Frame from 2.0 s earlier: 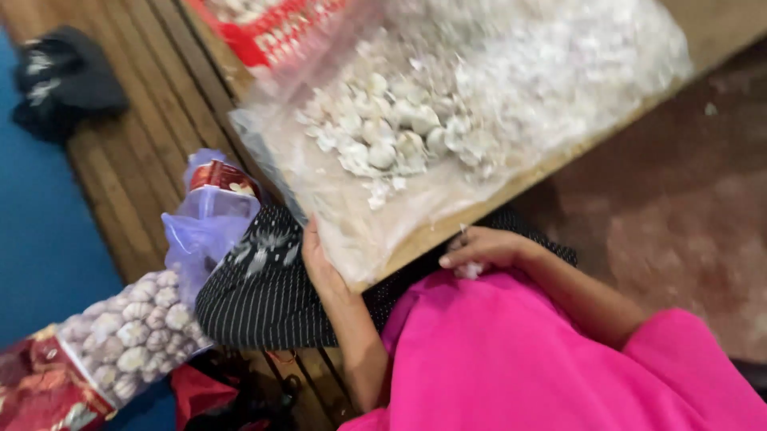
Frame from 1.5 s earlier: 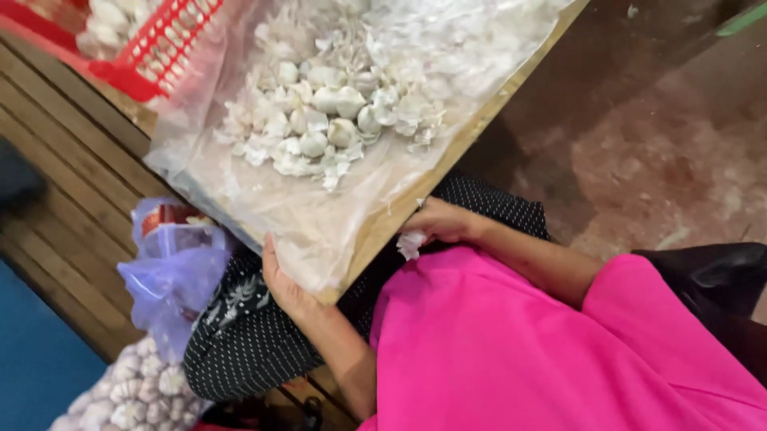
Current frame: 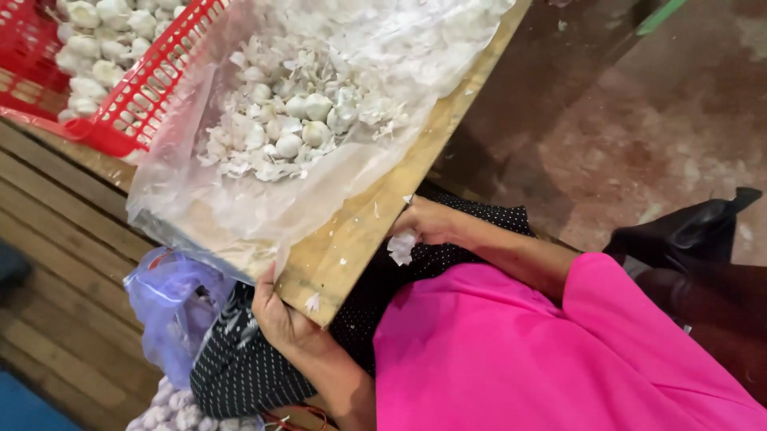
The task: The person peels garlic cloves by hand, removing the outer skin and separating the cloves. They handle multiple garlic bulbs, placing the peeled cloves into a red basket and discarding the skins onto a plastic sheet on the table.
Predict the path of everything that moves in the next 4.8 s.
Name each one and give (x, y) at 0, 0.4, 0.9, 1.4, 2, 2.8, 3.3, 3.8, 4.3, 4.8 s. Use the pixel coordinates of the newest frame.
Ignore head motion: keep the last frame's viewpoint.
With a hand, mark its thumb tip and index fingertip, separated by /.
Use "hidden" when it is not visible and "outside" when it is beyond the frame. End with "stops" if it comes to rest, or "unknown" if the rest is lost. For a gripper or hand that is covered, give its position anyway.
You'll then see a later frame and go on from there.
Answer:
garlic bulb: (403, 245) (402, 249) (407, 251) (403, 242) (397, 236) (466, 151) (345, 81) (365, 109) (346, 111) (318, 122)
open purple mesh bag: (177, 309) (177, 309) (177, 309) (82, 247) (105, 278) (159, 217) stops
clear plastic sheet: (318, 108) (318, 108) (318, 108) (318, 108) (318, 108) (318, 108) (318, 108) (337, 91) stops
left hand: (274, 261)/(286, 250) (271, 272)/(263, 244) (217, 310)/(225, 317) (145, 246)/(144, 273) (115, 329)/(110, 348) (145, 215)/(98, 200) (321, 136)/(307, 109) (358, 221)/(356, 229) (349, 219)/(353, 211) (295, 120)/(256, 102)
right hand: (381, 237)/(383, 219) (381, 240)/(362, 222) (390, 241)/(382, 234) (374, 237)/(368, 220) (368, 238)/(367, 228) (439, 136)/(445, 159) (349, 86)/(337, 82) (351, 100)/(353, 117) (344, 116)/(334, 109) (317, 111)/(311, 119)

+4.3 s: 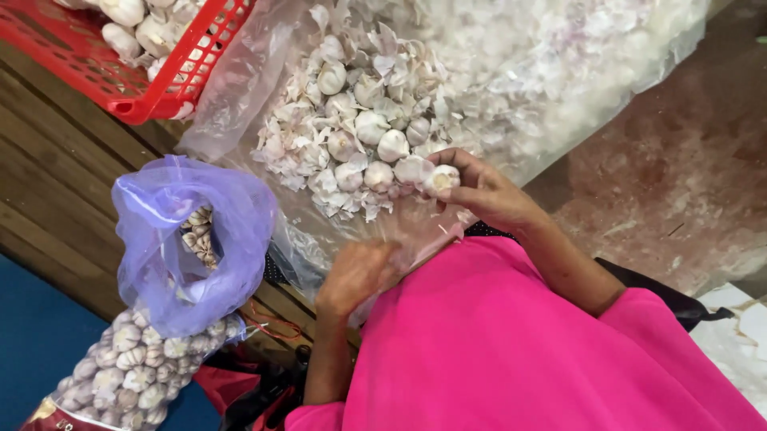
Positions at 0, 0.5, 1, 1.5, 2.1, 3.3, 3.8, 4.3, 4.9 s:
garlic bulb: (442, 181) (410, 188) (411, 202) (401, 189) (402, 213) (416, 196) (408, 193) (408, 199) (418, 196)
left hand: (396, 269)/(399, 253) (405, 231)/(359, 170) (421, 222)/(403, 233) (393, 205)/(368, 168) (425, 233)/(402, 195) (440, 214)/(419, 177) (416, 213)/(395, 196) (416, 213)/(411, 216) (361, 209)/(366, 218)
right hand: (441, 196)/(427, 162) (418, 190)/(399, 167) (400, 198)/(395, 204) (408, 189)/(388, 174) (398, 204)/(390, 201) (422, 188)/(406, 179) (404, 197)/(398, 173) (411, 179)/(399, 186) (420, 167)/(401, 193)

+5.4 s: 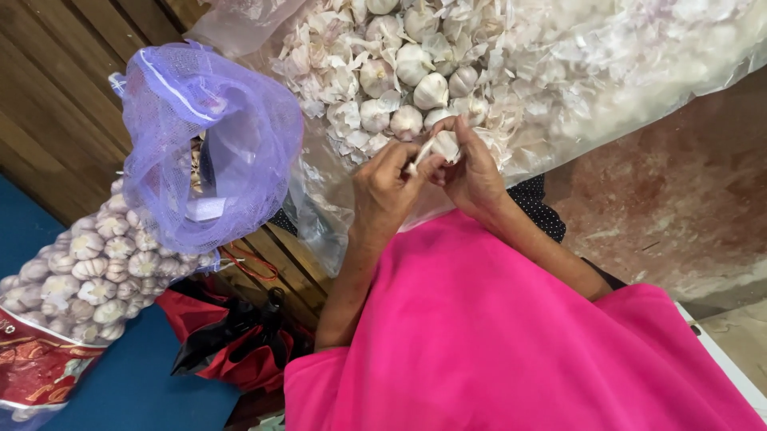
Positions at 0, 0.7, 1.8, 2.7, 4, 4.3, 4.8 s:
left hand: (440, 159)/(422, 158) (438, 171)/(435, 158) (418, 159)/(421, 155) (399, 133)/(396, 137) (410, 151)/(412, 147) (432, 157)/(432, 145) (411, 154)/(395, 160)
right hand: (462, 118)/(432, 134) (453, 129)/(427, 144) (446, 139)/(431, 147) (451, 141)/(435, 137) (453, 160)/(431, 138) (452, 163)/(442, 141) (464, 145)/(434, 136)

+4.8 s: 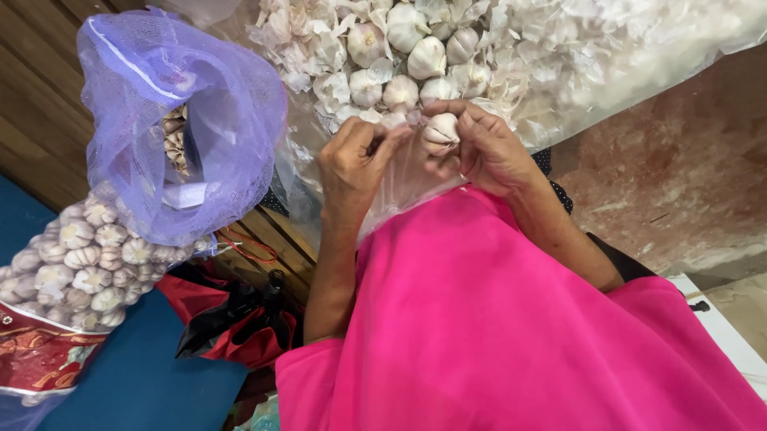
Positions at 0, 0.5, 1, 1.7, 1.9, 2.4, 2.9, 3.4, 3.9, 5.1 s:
garlic bulb: (440, 134) (435, 132) (435, 133) (436, 137) (439, 139) (442, 143) (445, 160) (445, 160) (440, 137) (438, 133)
left hand: (404, 132)/(387, 139) (425, 142)/(427, 126) (422, 145)/(424, 125) (419, 148)/(423, 144) (419, 146)/(423, 143) (430, 161)/(422, 130) (429, 155)/(433, 150) (428, 150)/(430, 153) (414, 138)/(396, 142) (396, 131)/(397, 129)
right hand: (462, 121)/(429, 110) (443, 139)/(426, 113) (439, 155)/(432, 106) (423, 164)/(433, 110) (427, 165)/(435, 114) (448, 161)/(442, 119) (444, 172)/(437, 142) (456, 167)/(446, 130) (452, 135)/(430, 108) (445, 145)/(449, 110)

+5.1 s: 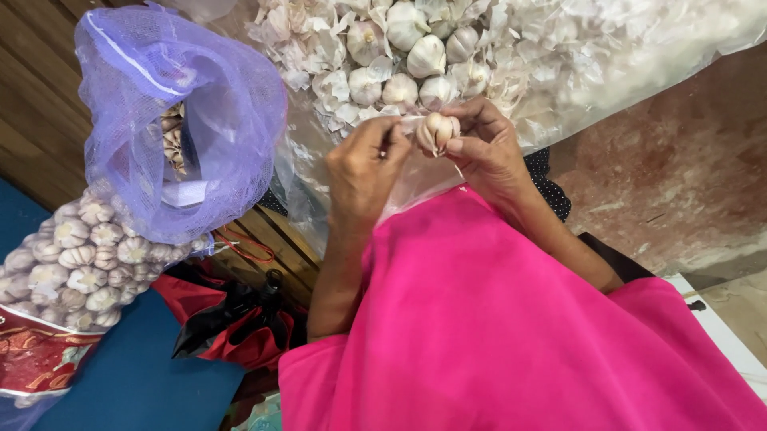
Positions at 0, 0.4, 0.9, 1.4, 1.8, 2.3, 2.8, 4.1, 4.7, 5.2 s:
garlic bulb: (437, 133) (441, 138) (437, 138) (440, 119) (439, 117) (436, 120) (434, 128) (452, 133) (450, 169) (454, 148)
left hand: (395, 130)/(396, 129) (434, 147)/(425, 119) (422, 117)/(421, 125) (403, 132)/(389, 127) (431, 134)/(425, 120) (424, 140)/(425, 131) (413, 133)/(414, 136) (441, 149)/(439, 117) (432, 164)/(429, 153) (438, 157)/(443, 144)
right hand: (444, 145)/(448, 110) (456, 141)/(442, 113) (455, 130)/(431, 116) (461, 116)/(436, 95) (456, 121)/(443, 98) (447, 130)/(443, 103) (443, 132)/(439, 103) (467, 136)/(458, 106) (466, 162)/(445, 143) (471, 138)/(445, 122)

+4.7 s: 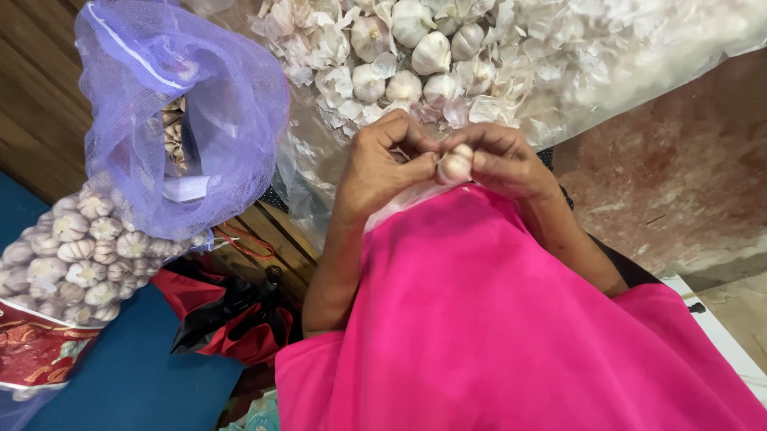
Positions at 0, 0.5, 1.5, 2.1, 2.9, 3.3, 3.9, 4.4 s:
garlic bulb: (454, 165) (459, 144) (448, 128) (450, 132) (449, 126) (446, 128) (447, 135) (459, 115)
left hand: (437, 160)/(433, 149) (444, 152)/(449, 140) (434, 141)/(433, 129) (434, 143)/(444, 129) (433, 125)/(440, 121) (412, 125)/(421, 117) (440, 143)/(435, 124) (435, 116)/(435, 106)
right hand: (471, 158)/(450, 139) (476, 134)/(450, 118) (452, 142)/(458, 106) (443, 151)/(461, 115) (443, 143)/(461, 111) (457, 140)/(462, 104) (449, 148)/(449, 112) (472, 118)/(459, 88)

